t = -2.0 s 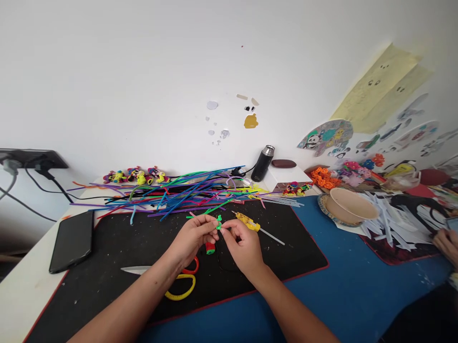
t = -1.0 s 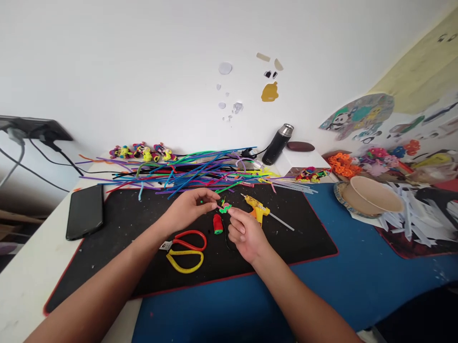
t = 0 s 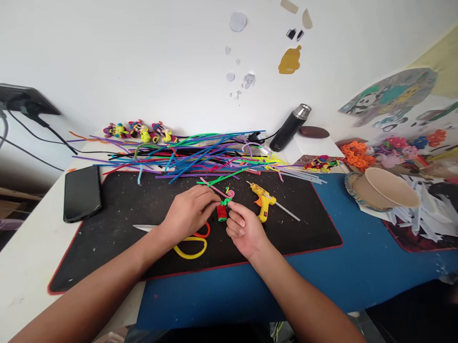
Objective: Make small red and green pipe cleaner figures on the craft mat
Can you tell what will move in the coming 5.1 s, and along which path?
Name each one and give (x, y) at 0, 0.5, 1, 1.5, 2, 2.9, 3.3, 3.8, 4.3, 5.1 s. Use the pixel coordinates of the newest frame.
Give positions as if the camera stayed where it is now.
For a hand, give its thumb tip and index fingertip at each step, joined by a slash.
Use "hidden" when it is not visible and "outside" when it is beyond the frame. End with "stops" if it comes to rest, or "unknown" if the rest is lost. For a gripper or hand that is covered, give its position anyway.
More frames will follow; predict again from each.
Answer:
short green zigzag pipe cleaner: (225, 202) (225, 204) (227, 211) (227, 205) (227, 206) (223, 213) (222, 211) (223, 203) (222, 204) (222, 208)
left hand: (217, 202)/(220, 205) (217, 203)/(219, 206) (219, 201)/(217, 205) (225, 205)/(224, 207) (222, 206)/(222, 209) (217, 209)/(215, 214) (216, 207)/(216, 211) (219, 211)/(218, 206) (216, 207)/(215, 208) (215, 209)/(213, 211)
right hand: (229, 203)/(244, 219) (231, 204)/(230, 211) (233, 207)/(231, 214) (236, 202)/(230, 209) (235, 204)/(229, 210) (229, 211)/(226, 209) (227, 210)/(224, 212) (229, 201)/(230, 206) (228, 205)/(228, 210) (229, 209)/(229, 215)

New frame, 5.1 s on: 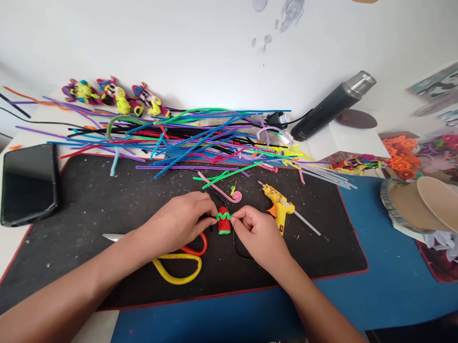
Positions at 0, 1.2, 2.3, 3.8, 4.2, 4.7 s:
red coiled pipe cleaner body with green rim: (224, 223) (224, 224) (225, 221) (225, 224) (225, 226) (230, 232)
left hand: (215, 219)/(213, 221) (224, 232)/(222, 214) (225, 231)/(224, 222) (223, 231)/(227, 212) (224, 232)/(227, 218) (224, 237)/(229, 220)
right hand: (234, 220)/(233, 227) (235, 219)/(232, 224) (235, 220)/(234, 225) (232, 233)/(231, 231) (235, 236)/(232, 232) (230, 250)/(221, 235)

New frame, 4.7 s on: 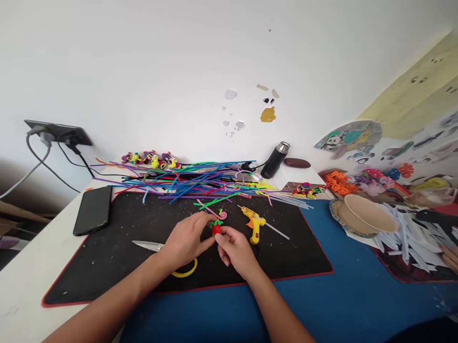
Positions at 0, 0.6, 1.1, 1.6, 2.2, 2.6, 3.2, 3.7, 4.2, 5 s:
short green zigzag pipe cleaner: (217, 223) (215, 229) (218, 233) (217, 235) (215, 231) (213, 231) (214, 209) (219, 213) (222, 214) (222, 217)
red coiled pipe cleaner body with green rim: (217, 230) (214, 236) (215, 238) (213, 240) (214, 235) (214, 231) (210, 215) (219, 220) (220, 222) (221, 224)
left hand: (213, 234)/(216, 222) (208, 231)/(213, 226) (211, 231)/(217, 232) (210, 231)/(217, 235) (216, 245)/(218, 223) (215, 234)/(217, 223) (214, 209)/(212, 206) (224, 214)/(222, 210) (224, 214)/(221, 214) (223, 215)/(223, 214)
right hand: (216, 233)/(212, 234) (214, 241)/(213, 245) (213, 242)/(212, 248) (211, 244)/(210, 251) (214, 242)/(212, 247) (210, 241)/(207, 244) (222, 203)/(220, 208) (226, 211)/(226, 216) (224, 213)/(227, 218) (227, 216)/(228, 219)

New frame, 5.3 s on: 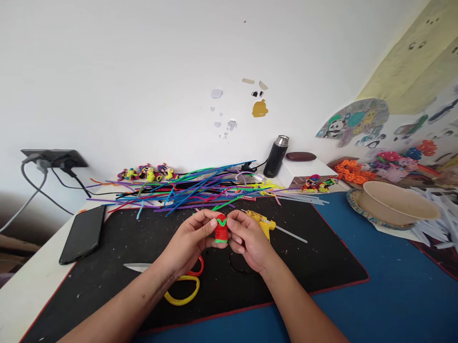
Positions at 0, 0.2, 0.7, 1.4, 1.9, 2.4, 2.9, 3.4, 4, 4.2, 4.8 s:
short green zigzag pipe cleaner: (221, 223) (221, 222) (222, 223) (222, 220) (223, 228) (217, 241) (217, 234) (220, 229) (221, 223) (217, 217) (211, 213)
red coiled pipe cleaner body with green rim: (221, 232) (221, 230) (223, 231) (222, 228) (222, 234) (216, 247) (216, 240) (220, 235) (220, 229) (217, 224) (212, 220)
left hand: (220, 220)/(221, 219) (220, 221)/(221, 220) (221, 223)/(223, 219) (220, 221)/(219, 221) (219, 228)/(220, 224) (213, 241)/(218, 235) (214, 235)/(219, 228) (216, 231)/(223, 224) (219, 224)/(221, 222) (215, 219)/(216, 217) (207, 214)/(207, 216)
right hand: (227, 219)/(230, 224) (228, 219)/(230, 224) (227, 218)/(230, 225) (229, 217)/(229, 223) (227, 222)/(228, 226) (222, 234)/(225, 236) (221, 228)/(225, 233) (223, 223)/(227, 231) (225, 217)/(228, 227) (228, 215)/(228, 224) (221, 221)/(217, 223)

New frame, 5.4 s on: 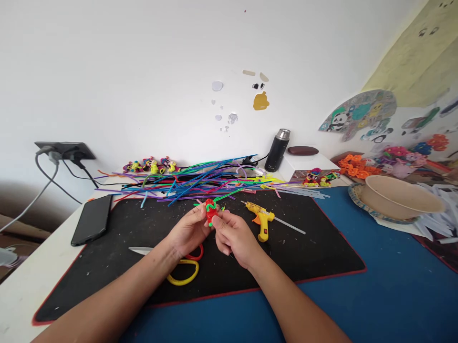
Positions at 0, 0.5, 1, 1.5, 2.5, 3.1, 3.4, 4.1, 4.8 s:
right hand: (214, 214)/(207, 227) (215, 211)/(211, 225) (213, 213)/(210, 228) (212, 216)/(209, 229) (215, 209)/(216, 221) (215, 211)/(215, 221) (214, 213)/(216, 225) (215, 213)/(215, 224) (213, 215)/(216, 228)

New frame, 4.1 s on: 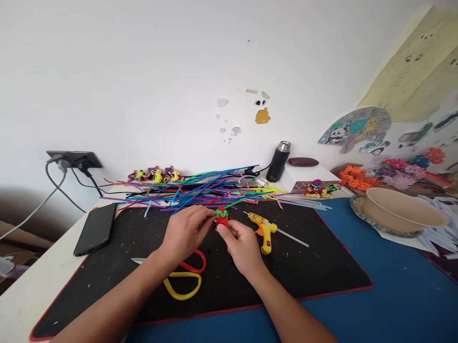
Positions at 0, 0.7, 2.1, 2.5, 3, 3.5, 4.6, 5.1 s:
right hand: (219, 224)/(218, 235) (217, 226)/(220, 240) (217, 228)/(227, 243) (216, 229)/(229, 244) (217, 229)/(229, 245) (217, 229)/(229, 246) (218, 229)/(232, 245) (217, 229)/(216, 241)

